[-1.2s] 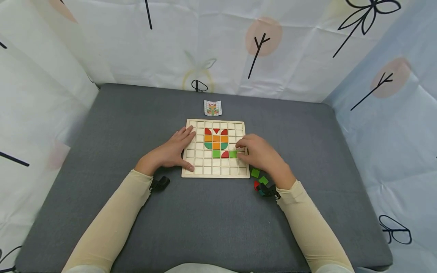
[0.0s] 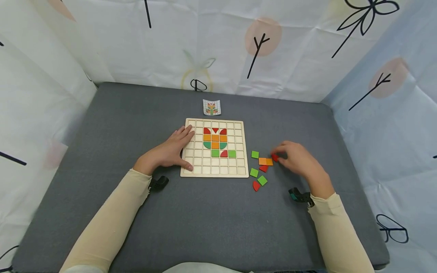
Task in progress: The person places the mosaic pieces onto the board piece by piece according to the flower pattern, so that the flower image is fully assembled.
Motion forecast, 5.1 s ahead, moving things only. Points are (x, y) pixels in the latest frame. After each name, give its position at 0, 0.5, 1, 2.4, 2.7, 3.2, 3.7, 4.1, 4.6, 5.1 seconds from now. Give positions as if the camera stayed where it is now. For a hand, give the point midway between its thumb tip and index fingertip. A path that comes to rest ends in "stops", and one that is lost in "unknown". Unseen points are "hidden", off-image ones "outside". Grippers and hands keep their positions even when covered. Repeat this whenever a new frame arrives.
red quarter-circle tile: (275, 158) (275, 158) (274, 155) (236, 149) (226, 148) (214, 149) (209, 151) (206, 153) stops
right hand: (274, 158) (275, 159) (273, 157) (234, 151) (223, 151) (211, 151) (206, 153) (205, 155) (205, 156) (220, 148)

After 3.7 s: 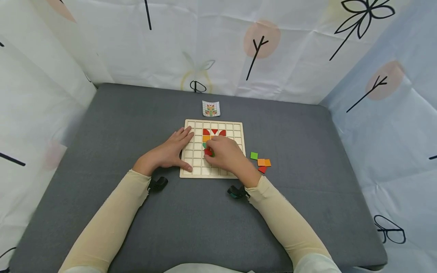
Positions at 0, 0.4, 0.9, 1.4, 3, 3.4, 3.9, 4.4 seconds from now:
green square tile: (254, 155) (254, 155) (254, 155) hidden (254, 155) (254, 155) (251, 151) (237, 147)
right hand: (205, 154) (204, 156) (205, 156) (220, 149) (253, 157) (253, 157) (249, 154) (236, 149)

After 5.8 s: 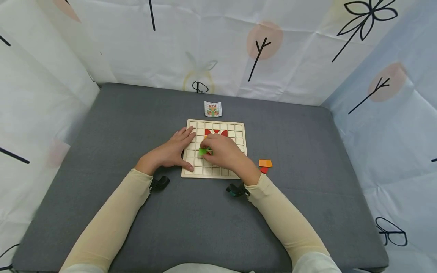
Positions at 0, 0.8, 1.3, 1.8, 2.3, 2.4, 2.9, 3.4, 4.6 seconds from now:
green square tile: (255, 174) (255, 174) (255, 174) (255, 174) (255, 174) (255, 174) (255, 173) (254, 174) (222, 161)
right hand: (201, 154) (198, 154) (208, 151) (239, 148) (254, 162) (255, 165) (251, 175) (251, 176) (218, 163)

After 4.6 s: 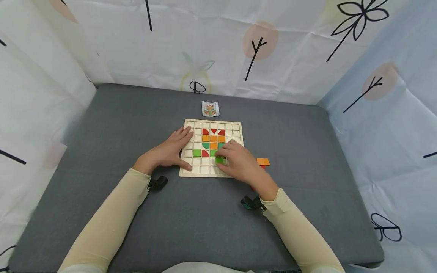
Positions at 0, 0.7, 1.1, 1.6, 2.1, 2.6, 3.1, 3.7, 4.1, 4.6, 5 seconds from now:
orange square tile: (260, 162) (260, 162) (260, 162) (260, 162) (260, 161) (260, 161) (259, 161) (251, 160) (233, 161) (223, 162) (223, 162)
right hand: (216, 162) (210, 162) (210, 163) (220, 160) (251, 153) (260, 159) (259, 163) (250, 162) (233, 164) (223, 163) (222, 162)

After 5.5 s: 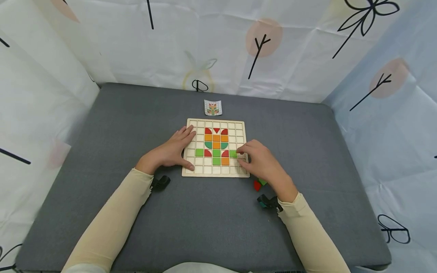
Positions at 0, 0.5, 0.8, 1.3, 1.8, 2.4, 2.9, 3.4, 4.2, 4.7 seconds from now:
red quarter-circle tile: (264, 168) (264, 168) (264, 168) (264, 168) (263, 169) (260, 168) (260, 167) (258, 166) (239, 161) (234, 161)
right hand: (238, 158) (265, 160) (266, 167) (264, 172) (260, 171) (258, 169) (256, 170) (255, 168) (236, 163) (232, 163)

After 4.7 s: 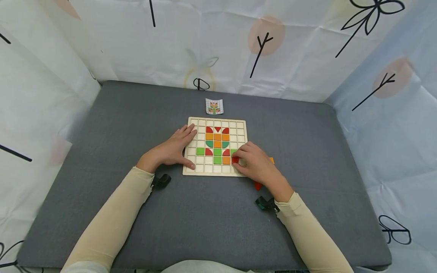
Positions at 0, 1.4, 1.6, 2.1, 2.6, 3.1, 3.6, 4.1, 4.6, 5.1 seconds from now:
orange square tile: (272, 160) (272, 160) (272, 160) (270, 161) (270, 161) (264, 157) (247, 153) (227, 156) (216, 157) (209, 160)
right hand: (233, 162) (261, 153) (269, 154) (270, 161) (269, 162) (265, 159) (246, 155) (227, 159) (214, 159) (207, 160)

